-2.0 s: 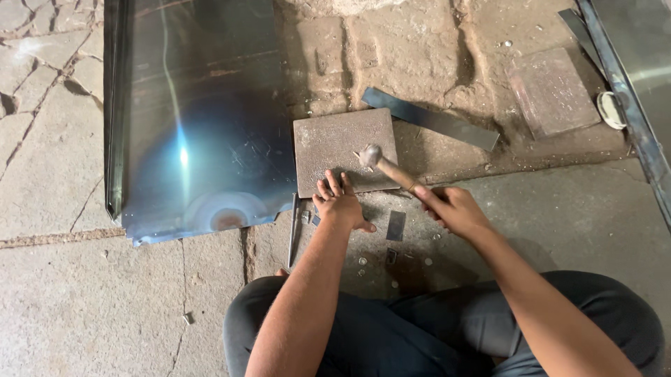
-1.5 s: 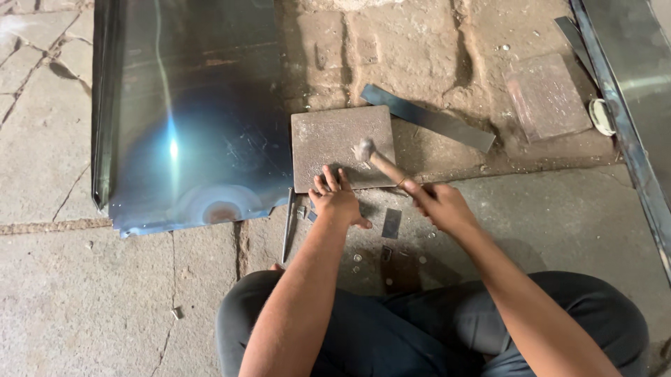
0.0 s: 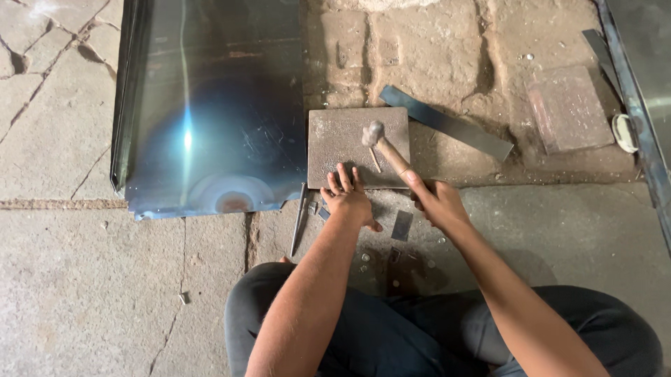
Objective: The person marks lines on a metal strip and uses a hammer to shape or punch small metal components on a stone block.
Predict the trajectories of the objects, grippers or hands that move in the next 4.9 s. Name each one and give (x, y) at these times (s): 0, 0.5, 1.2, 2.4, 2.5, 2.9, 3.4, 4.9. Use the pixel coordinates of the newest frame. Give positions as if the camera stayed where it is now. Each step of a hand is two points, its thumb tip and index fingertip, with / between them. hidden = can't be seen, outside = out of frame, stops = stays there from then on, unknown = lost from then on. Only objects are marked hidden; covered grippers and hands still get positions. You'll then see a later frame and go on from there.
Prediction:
wooden-handled ball-peen hammer: (401, 165) (399, 162) (401, 172) (407, 183) (408, 172) (409, 177) (409, 182) (422, 160)
right hand: (410, 177)/(417, 204) (406, 172)/(415, 201) (410, 181)/(418, 209) (418, 189)/(427, 217) (420, 193)/(430, 217) (424, 193)/(435, 219) (423, 193)/(431, 220) (426, 171)/(441, 194)

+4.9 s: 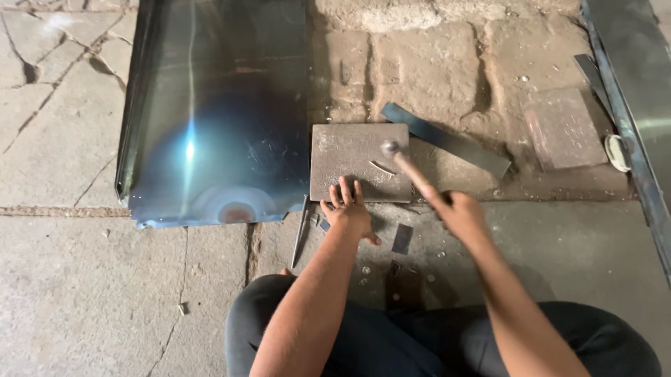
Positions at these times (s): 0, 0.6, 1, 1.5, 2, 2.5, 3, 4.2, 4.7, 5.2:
wooden-handled ball-peen hammer: (420, 182) (448, 186) (450, 179) (455, 187) (452, 209) (452, 209) (452, 209) (462, 194) (427, 191) (418, 192)
right hand: (424, 192)/(438, 215) (456, 206)/(473, 224) (457, 197)/(463, 221) (449, 205)/(469, 218) (385, 180)/(391, 170) (390, 169)/(395, 167) (391, 174)/(393, 170) (468, 215)/(483, 201) (432, 207)/(441, 217) (424, 206)/(434, 220)

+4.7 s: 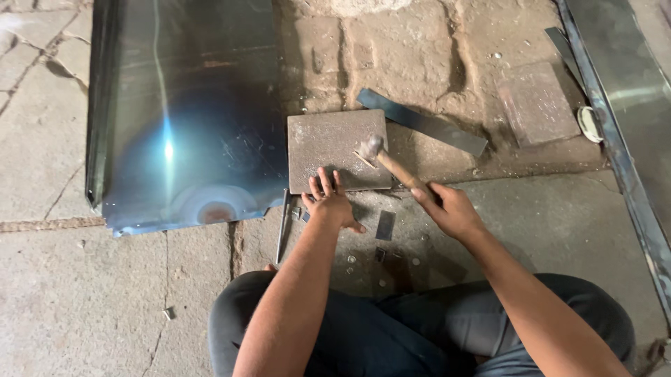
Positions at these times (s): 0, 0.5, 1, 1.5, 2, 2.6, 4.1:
wooden-handled ball-peen hammer: (407, 178) (397, 180) (389, 179) (382, 171) (395, 168) (478, 222) (478, 222)
small thin metal pin: (365, 160) (365, 160) (365, 160) (365, 160) (365, 160) (363, 162) (408, 179)
left hand: (362, 236)/(334, 173) (363, 236)/(334, 175) (363, 237)/(334, 174) (362, 238)/(334, 176) (362, 235)/(334, 172) (363, 232)/(336, 173) (405, 192)/(400, 189)
right hand: (413, 194)/(424, 202) (404, 194)/(417, 206) (396, 191)/(409, 208) (390, 189)/(401, 200) (405, 186)/(416, 199) (378, 168)/(381, 162) (412, 201)/(406, 204)

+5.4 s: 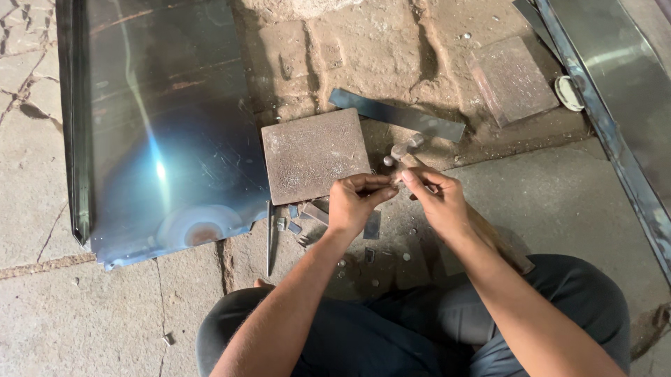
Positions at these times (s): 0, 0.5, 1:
left hand: (392, 193)/(387, 181) (378, 177)/(375, 168) (389, 181)/(384, 184)

